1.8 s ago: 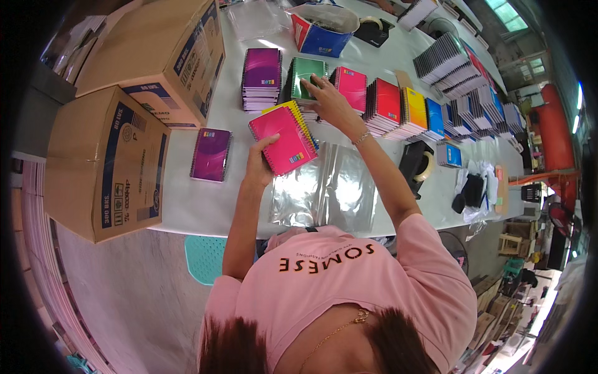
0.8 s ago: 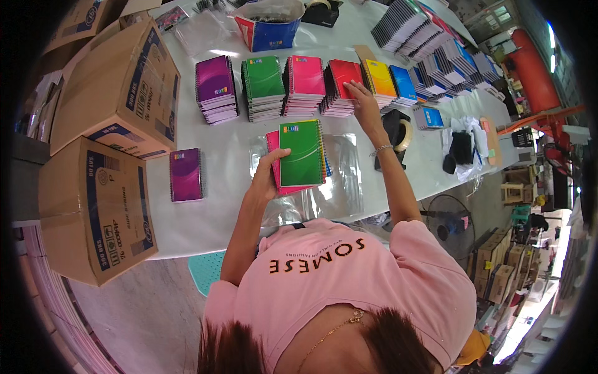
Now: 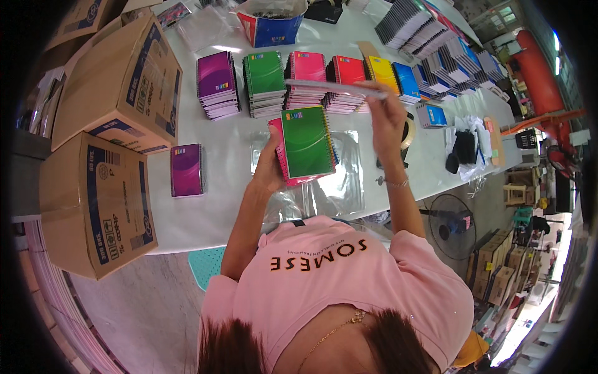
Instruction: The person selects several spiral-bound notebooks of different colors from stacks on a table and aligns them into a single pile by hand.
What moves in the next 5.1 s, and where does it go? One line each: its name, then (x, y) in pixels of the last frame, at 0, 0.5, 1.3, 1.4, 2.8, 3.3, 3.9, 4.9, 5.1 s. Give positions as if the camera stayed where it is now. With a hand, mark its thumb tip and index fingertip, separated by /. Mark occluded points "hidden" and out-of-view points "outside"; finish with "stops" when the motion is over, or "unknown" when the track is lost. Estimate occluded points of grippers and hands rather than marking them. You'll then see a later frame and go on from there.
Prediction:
stack of assorted spiral notebooks: (304, 146) (303, 140) (245, 143) (244, 144) (315, 175) (303, 176) (311, 180) (449, 117) (443, 112)
red spiral notebook: (336, 88) (299, 136) hidden hidden hidden hidden hidden hidden hidden
yellow spiral notebook: (382, 73) (383, 72) (239, 144) (239, 144) hidden hidden hidden hidden hidden
left hand: (274, 126)/(301, 128) (296, 135)/(303, 131) (237, 139)/(242, 131) (234, 140)/(239, 132) (314, 193)/(300, 154) (298, 192)/(285, 156) (307, 197)/(294, 168) (445, 143)/(430, 122) (401, 141)/(387, 127)
right hand: (365, 97)/(361, 86) (387, 91)/(383, 76) (221, 84)/(210, 72) (221, 85)/(209, 73) (314, 192)/(322, 158) (313, 192)/(316, 161) (323, 195)/(323, 164) (451, 134)/(446, 130) (447, 126)/(440, 124)

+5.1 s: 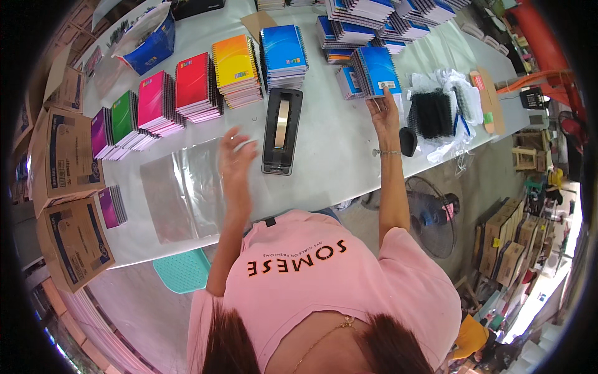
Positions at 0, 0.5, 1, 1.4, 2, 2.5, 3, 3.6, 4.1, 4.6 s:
blue spiral notebook: (283, 48) (283, 48) (286, 44) (225, 72) (173, 153) hidden hidden hidden hidden hidden
yellow spiral notebook: (235, 60) (235, 60) (235, 60) (242, 55) (250, 49) (173, 144) (161, 154) hidden hidden hidden
red spiral notebook: (192, 79) (192, 79) (192, 79) (192, 79) (192, 79) (193, 79) (162, 102) (143, 165) hidden hidden
pink spiral notebook: (151, 98) (151, 98) (151, 98) (151, 98) (151, 98) (151, 98) (151, 98) (166, 84) (139, 181) (135, 179)
stack of assorted spiral notebooks: hidden hidden hidden hidden hidden hidden hidden (141, 165) (144, 181) (136, 180)
left hand: (251, 147)/(238, 130) (193, 200)/(187, 193) (181, 217)/(177, 210) (183, 154)/(188, 137) (165, 152)/(172, 141) (150, 151)/(161, 138) (136, 160)/(150, 146) (126, 164)/(139, 151) (124, 179)/(142, 167) (123, 180)/(135, 167)
right hand: (386, 91)/(380, 89) (376, 85)/(390, 86) (292, 52)/(312, 42) (245, 83)/(260, 67) (243, 57)/(263, 33) (190, 97)/(202, 68) (163, 117)/(175, 86) (164, 87)/(174, 55) (120, 134)/(117, 111) (111, 125)/(110, 94)

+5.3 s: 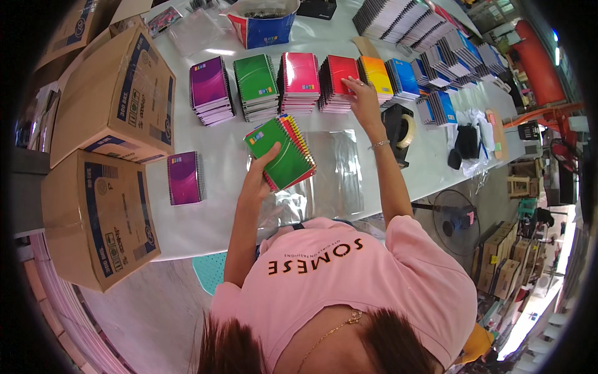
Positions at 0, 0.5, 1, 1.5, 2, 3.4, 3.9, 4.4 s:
green spiral notebook: (278, 152) (303, 140) hidden hidden hidden hidden hidden hidden
red spiral notebook: (343, 75) (350, 77) (310, 142) (305, 153) (302, 155) (276, 199) (283, 180) (284, 175)
yellow spiral notebook: (376, 75) (376, 75) (377, 74) (373, 75) (373, 76) (352, 73) (326, 121) (328, 148)
stack of assorted spiral notebooks: (281, 152) (305, 141) (313, 142) (309, 152) (306, 154) (287, 184) (287, 176) (286, 172)
left hand: (275, 145)/(280, 141) (287, 120)/(301, 122) (304, 128)/(309, 126) (302, 138)/(307, 135) (297, 141)/(304, 138) (274, 205)/(281, 172) (277, 168)/(286, 155) (275, 162)/(289, 152)
right hand: (345, 95)/(345, 79) (376, 90)/(373, 84) (374, 90)/(374, 80) (369, 94)/(370, 80) (372, 95)/(372, 82) (375, 76)/(374, 67) (341, 100)/(352, 86) (322, 126)/(335, 109)

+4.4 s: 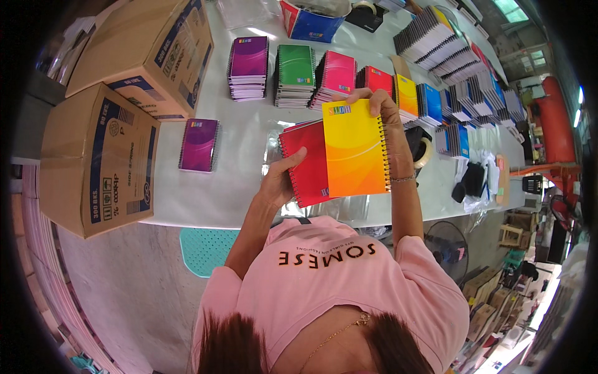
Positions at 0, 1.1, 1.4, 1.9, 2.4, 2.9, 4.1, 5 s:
yellow spiral notebook: (355, 148) hidden hidden hidden hidden hidden hidden (252, 147)
stack of assorted spiral notebooks: (308, 162) (292, 174) (321, 175) (358, 177) (350, 171) (299, 180) (243, 160) (257, 146)
blue spiral notebook: (431, 102) (431, 102) (431, 102) (428, 103) (429, 125) (394, 144) (313, 155) hidden
left hand: (302, 148)/(315, 143) (294, 150)/(321, 149) (323, 153)/(349, 153) (359, 161)/(380, 156) (344, 166)/(365, 150) (294, 171)/(314, 154) (227, 143)/(249, 128) (239, 143)/(247, 132)
right hand: (360, 124)/(375, 111) (371, 142)/(367, 133) (386, 151)/(382, 142) (429, 122)/(430, 108) (453, 123)/(454, 113) (415, 144)/(428, 114) (323, 134)/(320, 116) (259, 78)/(249, 60)

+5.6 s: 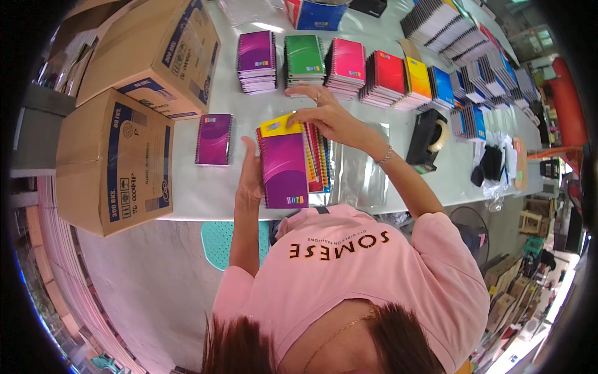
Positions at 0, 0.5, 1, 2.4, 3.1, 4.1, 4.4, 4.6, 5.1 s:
yellow spiral notebook: (280, 125) (328, 150) hidden hidden hidden hidden hidden hidden hidden
stack of assorted spiral notebooks: (293, 159) (328, 180) (348, 157) (330, 159) (347, 167) (337, 163) (337, 165) (357, 172) (463, 158)
purple spiral notebook: (284, 170) (327, 186) hidden hidden hidden hidden hidden hidden hidden
left hand: (249, 137)/(282, 135) (314, 149)/(329, 161) (342, 177)/(331, 132) (322, 149)/(320, 146) (348, 186)/(335, 142) (327, 180)/(316, 147) (330, 183)/(317, 150) (357, 182)/(343, 151) (465, 171)/(454, 138)
right hand: (314, 123)/(295, 122) (335, 199)/(334, 180) (347, 178)/(363, 141) (387, 148)/(390, 139) (345, 186)/(362, 147) (346, 179)/(353, 149) (343, 185)/(351, 154) (368, 192)/(373, 161) (473, 170)/(464, 160)

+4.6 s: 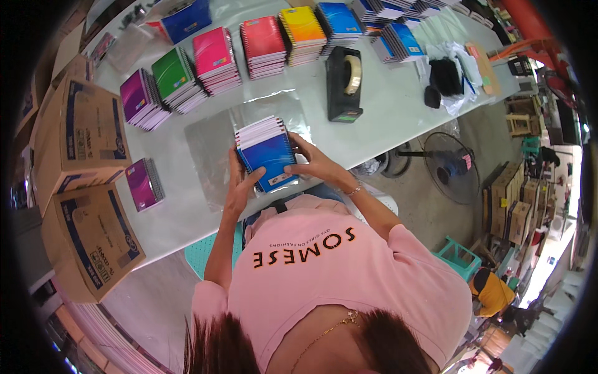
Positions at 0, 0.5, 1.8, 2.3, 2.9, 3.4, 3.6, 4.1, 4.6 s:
stack of assorted spiral notebooks: (266, 155) (391, 87) (405, 34) (410, 33) stops
blue spiral notebook: (339, 19) (339, 19) (339, 19) (339, 19) (341, 18) (342, 15) (347, 12) (268, 67) (260, 87)
yellow spiral notebook: (302, 25) (302, 25) (302, 25) (302, 25) (302, 25) (302, 25) (302, 25) (302, 25) (282, 27)
left hand: (264, 168)/(244, 140) (388, 103)/(363, 69) (283, 148)/(275, 139) (276, 157)/(268, 150) (274, 165)/(266, 157) (302, 130)/(298, 119) (318, 113)/(315, 103) (263, 67)/(256, 60) (244, 88)/(252, 81)
right hand: (286, 170)/(286, 134) (412, 96)/(398, 88) (415, 32)/(408, 34) (395, 22)/(412, 17) (343, 27)/(351, 26) (344, 24)/(355, 17) (349, 19)/(359, 9) (292, 38)/(303, 18) (292, 31)/(292, 14)

